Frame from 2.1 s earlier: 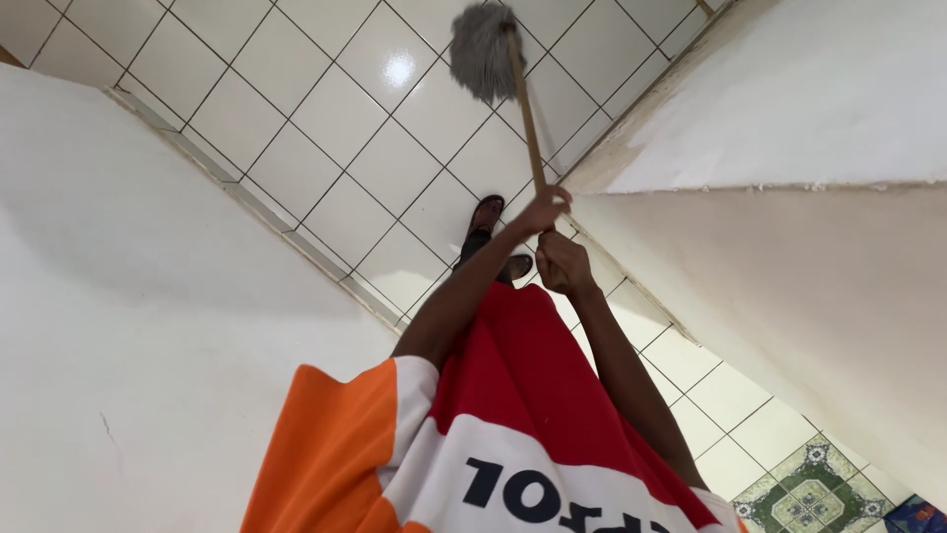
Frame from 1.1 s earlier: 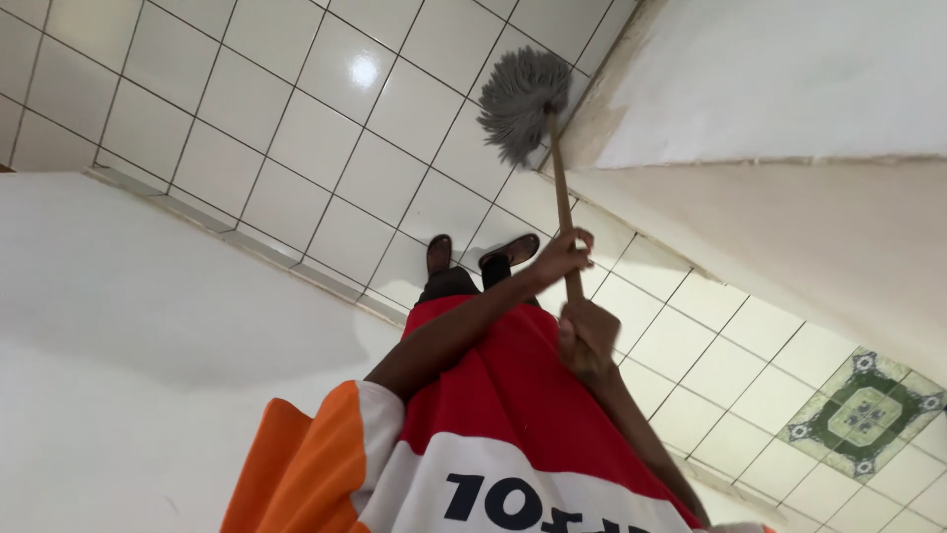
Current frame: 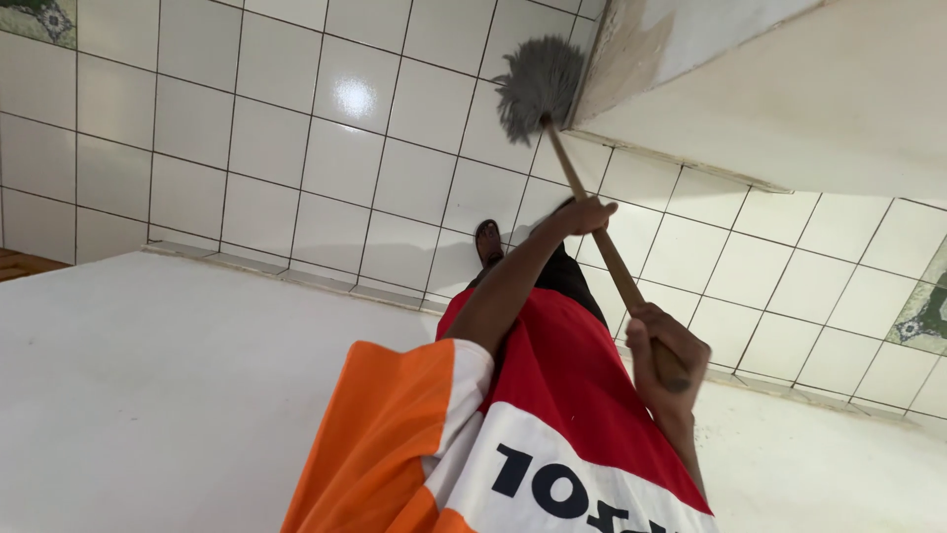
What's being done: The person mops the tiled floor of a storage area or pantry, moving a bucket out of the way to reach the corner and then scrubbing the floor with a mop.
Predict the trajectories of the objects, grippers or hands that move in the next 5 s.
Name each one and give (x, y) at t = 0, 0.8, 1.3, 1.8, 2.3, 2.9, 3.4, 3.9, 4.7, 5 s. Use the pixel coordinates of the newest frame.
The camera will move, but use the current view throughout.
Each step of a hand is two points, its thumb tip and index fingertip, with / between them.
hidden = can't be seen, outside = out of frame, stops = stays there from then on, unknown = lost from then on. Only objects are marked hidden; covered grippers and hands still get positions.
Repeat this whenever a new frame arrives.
grey string mop with wooden handle: (576, 184) (494, 199) (396, 189) (485, 240) (639, 277) (589, 191) (617, 153) (635, 211) (547, 227) (476, 217)
left hand: (614, 208)/(604, 221) (560, 215)/(555, 223) (478, 200)/(477, 210) (580, 246)/(571, 249) (678, 271)/(673, 256) (602, 223)/(604, 211) (642, 219)/(652, 222) (653, 218)/(645, 242) (628, 249)/(622, 250) (542, 233)/(541, 221)
right hand: (641, 319)/(636, 329) (698, 291)/(683, 298) (507, 248)/(497, 247) (627, 334)/(622, 326) (811, 424)/(810, 416) (626, 351)/(621, 354) (637, 289)/(626, 279) (731, 358)/(730, 342) (808, 320)/(788, 320) (664, 277)/(647, 278)

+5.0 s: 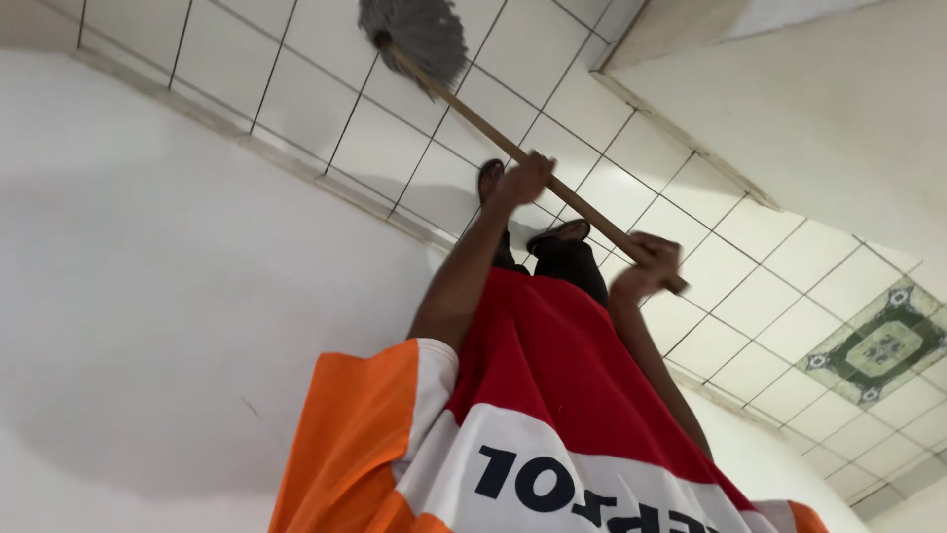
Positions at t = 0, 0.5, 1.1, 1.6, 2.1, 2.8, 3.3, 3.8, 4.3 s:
grey string mop with wooden handle: (485, 129) (400, 143) (581, 264) (685, 280) (652, 200) (698, 270) (645, 235) (512, 212) (409, 238)
left hand: (549, 171)/(552, 159) (479, 169)/(476, 173) (642, 255)/(628, 251) (707, 275)/(708, 270) (685, 261)/(690, 263) (718, 265)/(694, 276) (723, 246)/(727, 226) (595, 225)/(589, 220) (503, 249)/(487, 244)
right hand: (668, 252)/(651, 248) (504, 245)/(501, 243) (743, 404)/(747, 395) (799, 442)/(810, 444) (675, 326)/(680, 325) (801, 438)/(800, 443) outside/(906, 366) (730, 296)/(712, 302) (528, 307)/(518, 301)

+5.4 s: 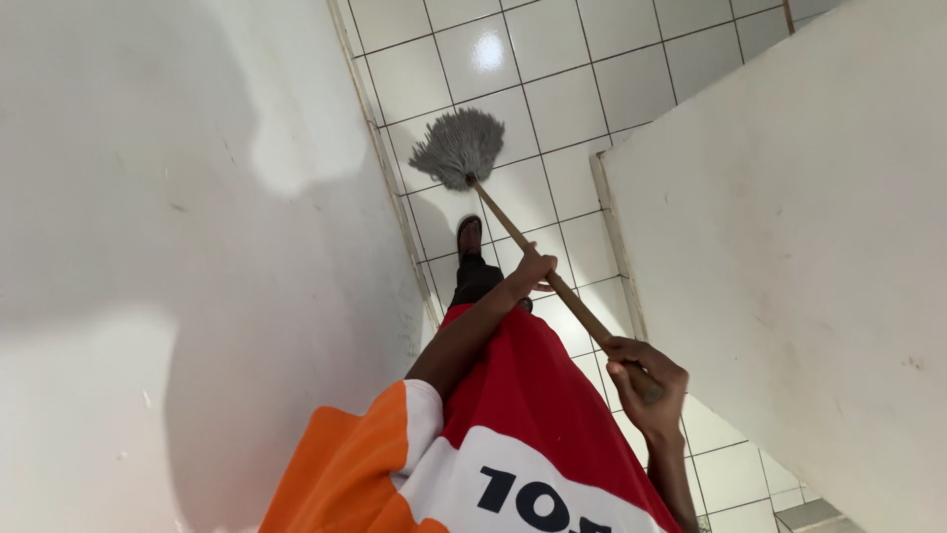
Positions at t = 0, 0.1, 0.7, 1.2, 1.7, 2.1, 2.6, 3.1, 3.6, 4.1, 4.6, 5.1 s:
grey string mop with wooden handle: (511, 228) (505, 225) (432, 127) (390, 57) (428, 175) (470, 280) (451, 221) (398, 87) (393, 87) (432, 244) (517, 381) (527, 298)
left hand: (553, 264)/(534, 245) (551, 265)/(537, 247) (488, 190)/(478, 180) (446, 131)/(445, 128) (494, 236)/(486, 231) (524, 311)/(520, 302) (507, 273)/(501, 267) (442, 135)/(444, 138) (450, 158)/(447, 155) (487, 295)/(481, 288) (571, 392)/(574, 390) (547, 327)/(549, 312)
right hand: (608, 358)/(609, 357) (601, 346)/(599, 357) (505, 239)/(500, 241) (436, 140)/(434, 143) (515, 294)/(510, 299) (570, 445)/(579, 442) (574, 361)/(562, 376) (457, 162)/(448, 155) (450, 177)/(449, 173) (523, 391)/(519, 390) outside (543, 470)/(566, 490)

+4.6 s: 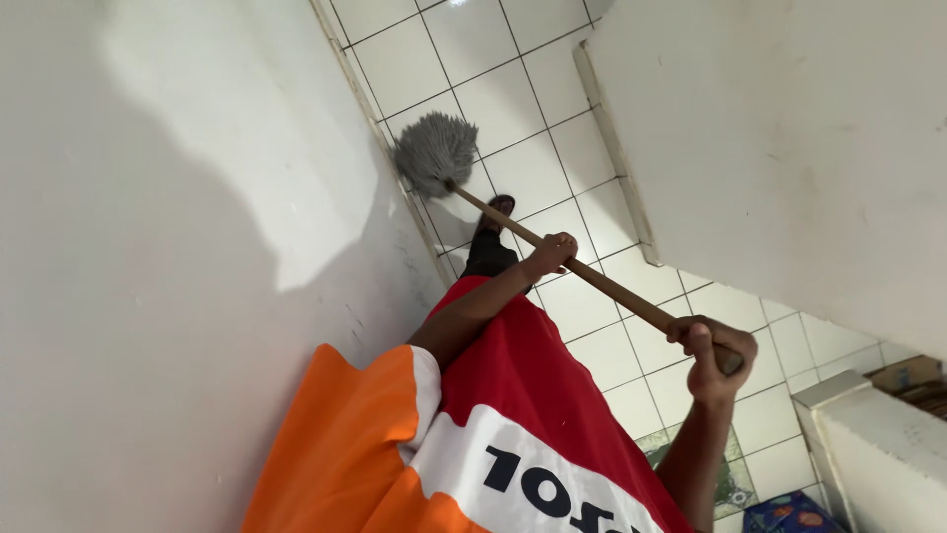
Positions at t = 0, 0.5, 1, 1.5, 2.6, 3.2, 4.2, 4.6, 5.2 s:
grey string mop with wooden handle: (515, 228) (513, 121) (499, 31) (557, 41) (627, 282) (530, 176) (497, 216) (559, 338) (532, 317)
left hand: (575, 249)/(578, 249) (541, 181)/(541, 166) (517, 98)/(519, 86) (581, 158)/(594, 133) (654, 330)/(661, 327) (566, 238)/(569, 235) (560, 253)/(558, 255) (607, 335)/(594, 330) (568, 317)/(571, 323)
right hand: (694, 321)/(676, 342) (546, 242)/(574, 262) (507, 178)/(515, 180) (594, 144)/(591, 162) (847, 450)/(819, 458) (682, 309)/(669, 315) (631, 312)/(620, 333) (753, 442)/(738, 454) (741, 456)/(730, 469)

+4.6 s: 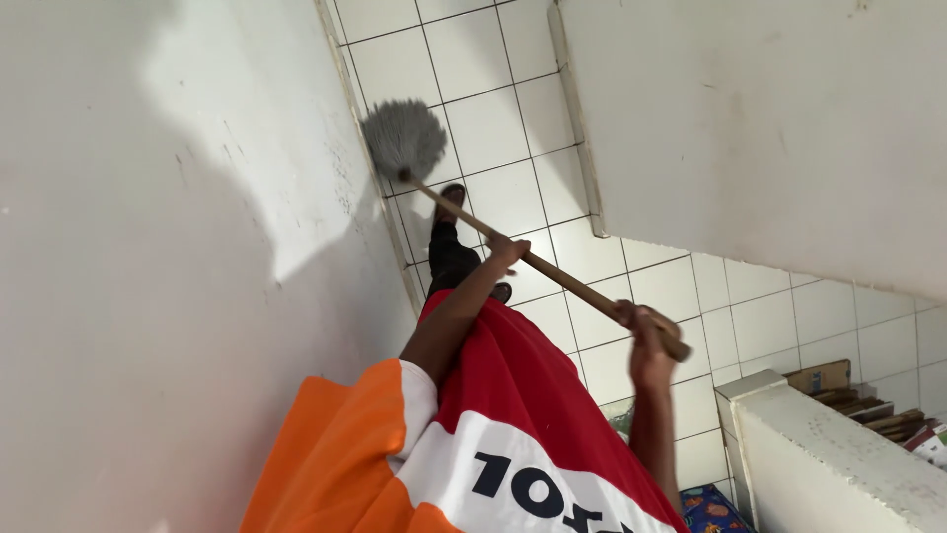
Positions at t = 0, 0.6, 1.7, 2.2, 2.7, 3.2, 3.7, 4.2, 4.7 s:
grey string mop with wooden handle: (473, 222) (446, 190) (415, 82) (469, 228) (511, 252) (488, 151) (464, 137) (517, 254) (543, 193)
left hand: (530, 245)/(519, 243) (493, 221)/(494, 228) (462, 130)/(466, 140) (524, 265)/(524, 274) (546, 281)/(548, 289) (522, 186)/(525, 197) (508, 190)/(502, 204) (566, 284)/(564, 298) (563, 234)/(562, 245)
right hand: (640, 309)/(624, 324) (617, 291)/(607, 315) (491, 156)/(474, 164) (585, 343)/(567, 341) (599, 387)/(594, 403) (596, 243)/(584, 268) (563, 238)/(543, 248) (659, 366)/(641, 386) (630, 316)/(627, 339)

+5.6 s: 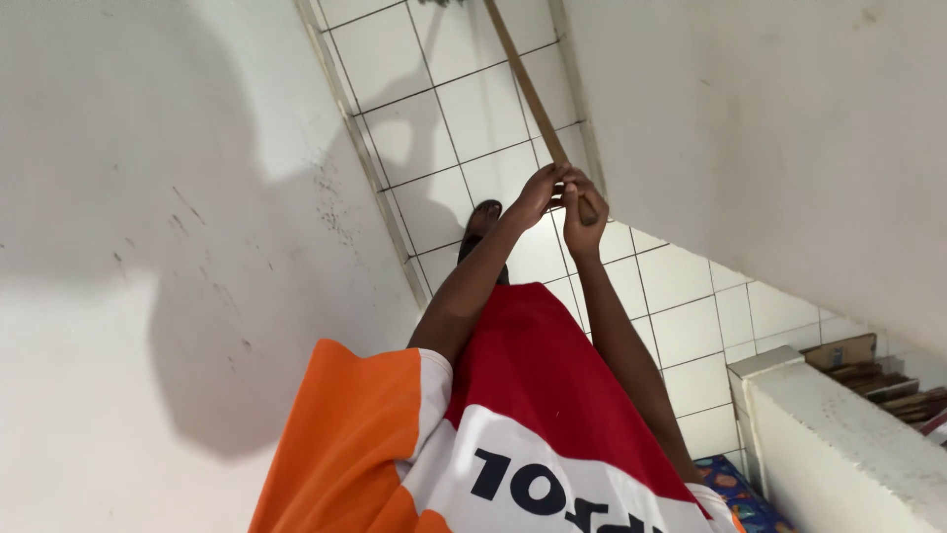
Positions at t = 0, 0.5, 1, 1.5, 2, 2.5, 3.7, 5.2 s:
grey string mop with wooden handle: (528, 92) (558, 260) (629, 355) (634, 244) (620, 119) (643, 206) (615, 395) (493, 319)
left hand: (565, 163)/(573, 177) (617, 323)/(610, 329) (660, 386)/(649, 394) (641, 297)/(632, 306) (628, 171)/(630, 188) (671, 259)/(667, 274) (630, 389)/(614, 377) (535, 331)/(523, 320)
right hand: (568, 188)/(561, 189) (646, 401)/(633, 397) outside (707, 442)/(687, 443) (675, 238)/(660, 248) (736, 352)/(714, 347) outside (638, 496)/(627, 509)

